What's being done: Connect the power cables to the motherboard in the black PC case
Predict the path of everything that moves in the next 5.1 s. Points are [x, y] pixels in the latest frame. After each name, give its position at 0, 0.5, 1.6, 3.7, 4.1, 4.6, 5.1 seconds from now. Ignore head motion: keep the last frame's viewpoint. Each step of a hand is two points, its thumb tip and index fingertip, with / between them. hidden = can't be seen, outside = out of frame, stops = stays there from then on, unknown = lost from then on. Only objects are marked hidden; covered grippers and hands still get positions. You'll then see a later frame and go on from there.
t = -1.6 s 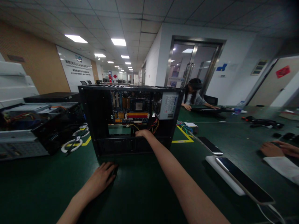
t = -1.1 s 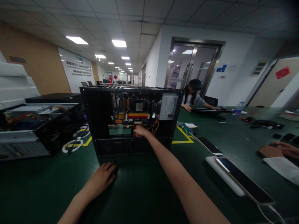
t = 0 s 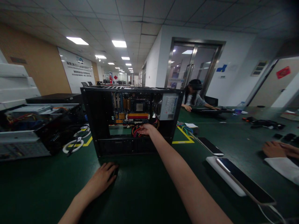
multicolored power cable bundle: [136, 132] hidden [136, 131] [150, 128] stops

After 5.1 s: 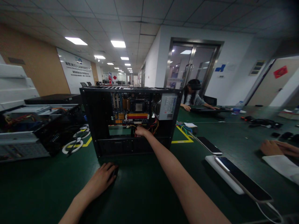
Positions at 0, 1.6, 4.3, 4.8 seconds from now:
multicolored power cable bundle: [150, 128] [136, 131] [150, 128] [151, 129]
right hand: [135, 135]/[135, 136] [140, 127]/[138, 125] [136, 137]/[135, 136] [136, 141]/[136, 140]

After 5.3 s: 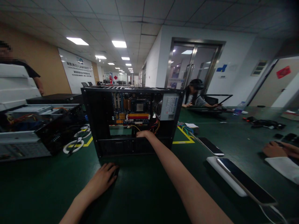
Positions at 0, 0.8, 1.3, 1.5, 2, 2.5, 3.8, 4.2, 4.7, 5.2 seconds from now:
multicolored power cable bundle: [151, 129] [136, 132] [137, 130] [138, 130] [137, 131] [137, 132] [137, 131] [137, 131] [142, 133] [143, 133]
right hand: [136, 141]/[136, 140] [133, 132]/[133, 130] [137, 120]/[137, 120] [140, 122]/[140, 122] [141, 128]/[141, 125] [140, 127]/[140, 126] [141, 125]/[141, 123] [140, 125]/[140, 124] [141, 128]/[142, 125] [141, 127]/[140, 127]

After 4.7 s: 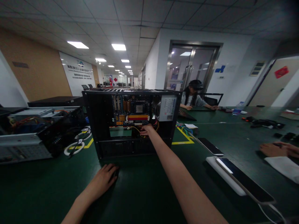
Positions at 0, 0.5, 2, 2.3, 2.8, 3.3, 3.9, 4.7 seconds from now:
multicolored power cable bundle: [142, 134] [142, 134] [151, 130] [151, 130] [144, 132] [136, 133] stops
right hand: [141, 129]/[142, 127] [141, 128]/[140, 128] [137, 143]/[137, 144] [137, 144]/[136, 143] unknown

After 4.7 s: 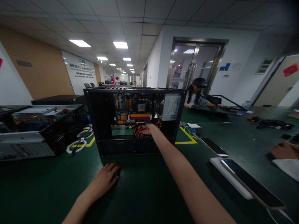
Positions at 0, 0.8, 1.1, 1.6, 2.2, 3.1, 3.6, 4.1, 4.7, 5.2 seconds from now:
multicolored power cable bundle: [139, 131] [140, 131] [140, 131] [139, 131] [139, 132] [153, 129] [153, 129] [153, 129] [139, 133] [139, 132]
right hand: [142, 127]/[142, 125] [142, 125]/[142, 124] [143, 125]/[143, 124] [142, 126]/[143, 125] [142, 126]/[142, 127] [139, 137]/[138, 138] [139, 143]/[139, 144] [138, 141]/[138, 141] [137, 129]/[135, 128] [142, 127]/[143, 127]

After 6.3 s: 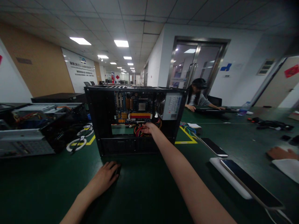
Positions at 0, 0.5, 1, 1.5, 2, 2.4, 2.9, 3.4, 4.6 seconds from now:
multicolored power cable bundle: [139, 130] [139, 130] [139, 130] [139, 131] [142, 133] [144, 133] [152, 128] [153, 128] [139, 131]

